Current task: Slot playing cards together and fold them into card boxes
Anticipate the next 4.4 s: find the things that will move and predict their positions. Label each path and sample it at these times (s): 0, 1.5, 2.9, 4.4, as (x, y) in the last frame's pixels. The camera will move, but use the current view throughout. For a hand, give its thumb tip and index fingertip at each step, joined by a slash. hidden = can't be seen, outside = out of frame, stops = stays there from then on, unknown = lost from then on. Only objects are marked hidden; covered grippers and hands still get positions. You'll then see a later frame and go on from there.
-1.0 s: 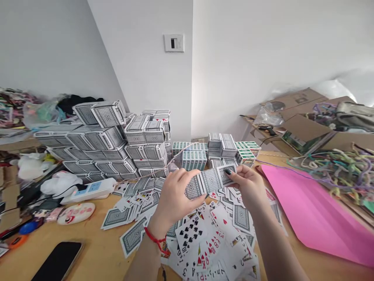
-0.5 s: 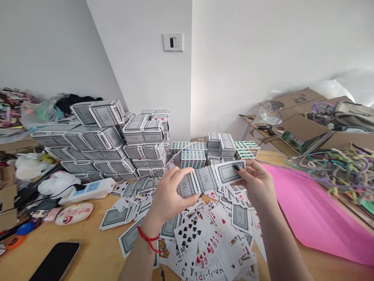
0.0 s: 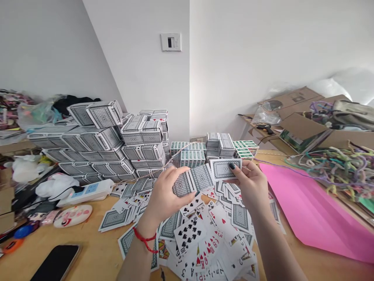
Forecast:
strip of interlocked playing cards: (192, 182) (194, 185) (195, 186) (186, 204)
grey-backed playing card: (226, 169) (221, 178) (212, 180) (208, 185)
left hand: (191, 191)/(189, 171) (195, 194)/(194, 174) (198, 195)/(196, 176) (196, 194)/(196, 184)
right hand: (233, 166)/(235, 166) (222, 173)/(224, 180) (215, 173)/(217, 185) (218, 182)/(216, 186)

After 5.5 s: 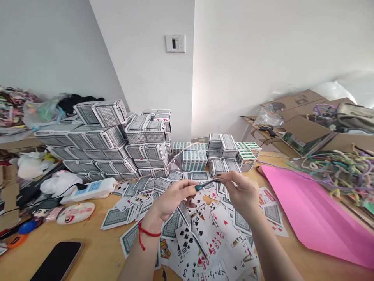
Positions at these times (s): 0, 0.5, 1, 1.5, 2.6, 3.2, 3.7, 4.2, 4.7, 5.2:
strip of interlocked playing cards: (186, 211) (188, 208) (192, 206) (176, 212) (182, 219) (184, 222) (182, 217) (178, 208) (163, 201) (164, 201)
grey-backed playing card: (207, 182) (206, 176) (205, 172) (196, 188) (205, 181) (208, 190) (203, 182) (188, 171) (170, 164) (171, 169)
left hand: (199, 187)/(200, 189) (197, 182)/(197, 187) (194, 176)/(193, 184) (187, 185)/(187, 184) (195, 178)/(203, 195) (203, 192)/(206, 201) (197, 182)/(197, 197) (185, 175)/(189, 183) (169, 172)/(169, 170) (169, 172)/(171, 167)
right hand: (224, 179)/(218, 182) (222, 177)/(216, 175) (220, 179)/(214, 175) (207, 197)/(206, 193) (219, 173)/(211, 185) (218, 179)/(207, 181) (213, 181)/(208, 173) (214, 176)/(210, 177) (190, 203)/(182, 194) (179, 207)/(175, 201)

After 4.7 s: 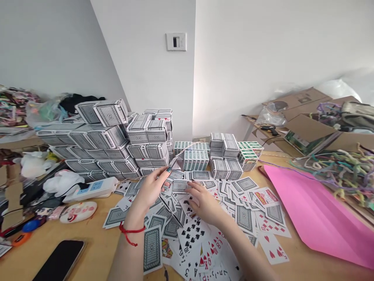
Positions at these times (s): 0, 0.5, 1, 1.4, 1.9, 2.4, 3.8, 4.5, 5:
strip of interlocked playing cards: (164, 201) (166, 200) (162, 208) (181, 214) (193, 215) (191, 212) (192, 212) (195, 216) (193, 218)
grey-backed playing card: (172, 163) (172, 169) (175, 171) (182, 181) hidden hidden hidden hidden hidden
grey-backed playing card: (180, 187) (182, 188) (190, 185) (201, 181) (201, 180) (203, 181) stops
left hand: (170, 172)/(170, 170) (170, 172)/(172, 167) (172, 174)/(174, 168) (181, 180)/(180, 171) (194, 188)/(194, 181) (188, 180)/(190, 173) (189, 177)/(191, 171) (193, 181)/(195, 176) (195, 185)/(197, 179)
right hand: (192, 202)/(184, 193) (181, 206)/(176, 201) (196, 188)/(196, 186) (205, 182)/(205, 182) (200, 185)/(200, 181) (205, 181)/(205, 179) stops

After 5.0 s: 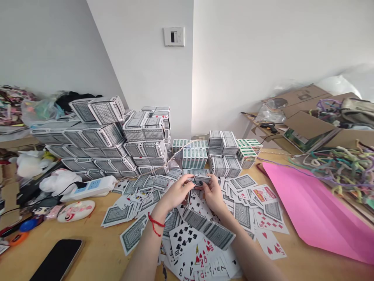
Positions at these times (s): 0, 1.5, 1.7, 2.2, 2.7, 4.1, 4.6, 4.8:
strip of interlocked playing cards: (192, 216) (168, 215) (170, 209) (168, 211) (167, 212) (176, 216) stops
black-suit playing card: hidden (195, 193) (194, 192) (205, 175) (201, 177) (195, 177) (198, 176) (198, 177)
left hand: (193, 184)/(195, 177) (169, 177)/(173, 167) (168, 174)/(170, 167) unknown
right hand: (203, 181)/(203, 179) (193, 214)/(191, 200) (199, 194)/(198, 194) (212, 176)/(208, 175) (210, 179)/(201, 176) (206, 183)/(202, 175) (212, 180)/(204, 181) (211, 181)/(203, 185)

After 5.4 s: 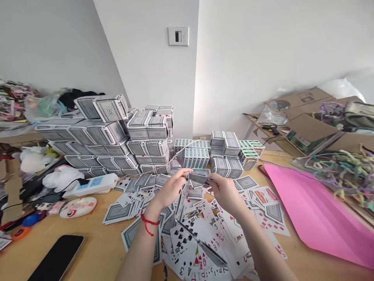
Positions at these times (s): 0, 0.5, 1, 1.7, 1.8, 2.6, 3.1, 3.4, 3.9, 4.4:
strip of interlocked playing cards: (179, 217) (181, 223) (185, 227) (177, 223) (179, 224) (168, 221) (169, 221) (172, 224) (177, 224) (178, 225)
grey-backed playing card: hidden hidden hidden hidden hidden (195, 191) (198, 185) (198, 180) (197, 185) (195, 190)
left hand: (185, 180)/(193, 170) (195, 178)/(201, 180) (199, 179)/(201, 190) (199, 177)/(205, 178) (199, 177)/(205, 177) (179, 172)/(178, 167) (179, 174)/(180, 171) (182, 175)/(180, 174) (184, 175)/(186, 173) (186, 177)/(191, 174)
right hand: (212, 182)/(204, 185) (207, 183)/(202, 179) (198, 201)/(201, 171) (206, 177)/(194, 176) (206, 178)/(196, 178) (195, 196)/(195, 190) (201, 184)/(198, 185) (198, 183)/(199, 181) (198, 186)/(199, 188) (196, 194)/(199, 202)

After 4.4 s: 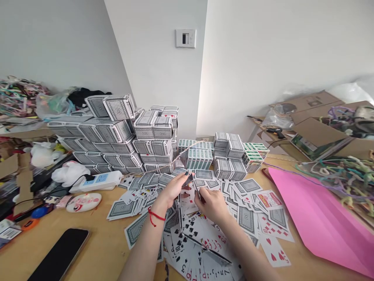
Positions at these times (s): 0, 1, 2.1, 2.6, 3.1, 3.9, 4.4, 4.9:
left hand: (190, 176)/(195, 174) (191, 176)/(195, 174) (190, 175)/(195, 174) (191, 176)/(197, 176) (191, 176)/(197, 176) (194, 178)/(199, 178) (198, 181)/(203, 184) (200, 181)/(204, 181)
right hand: (199, 194)/(202, 203) (199, 194)/(203, 203) (198, 193)/(197, 184) (199, 192)/(197, 189) (199, 192)/(197, 190) (200, 191)/(198, 195) (202, 190)/(201, 196) (201, 192)/(200, 193)

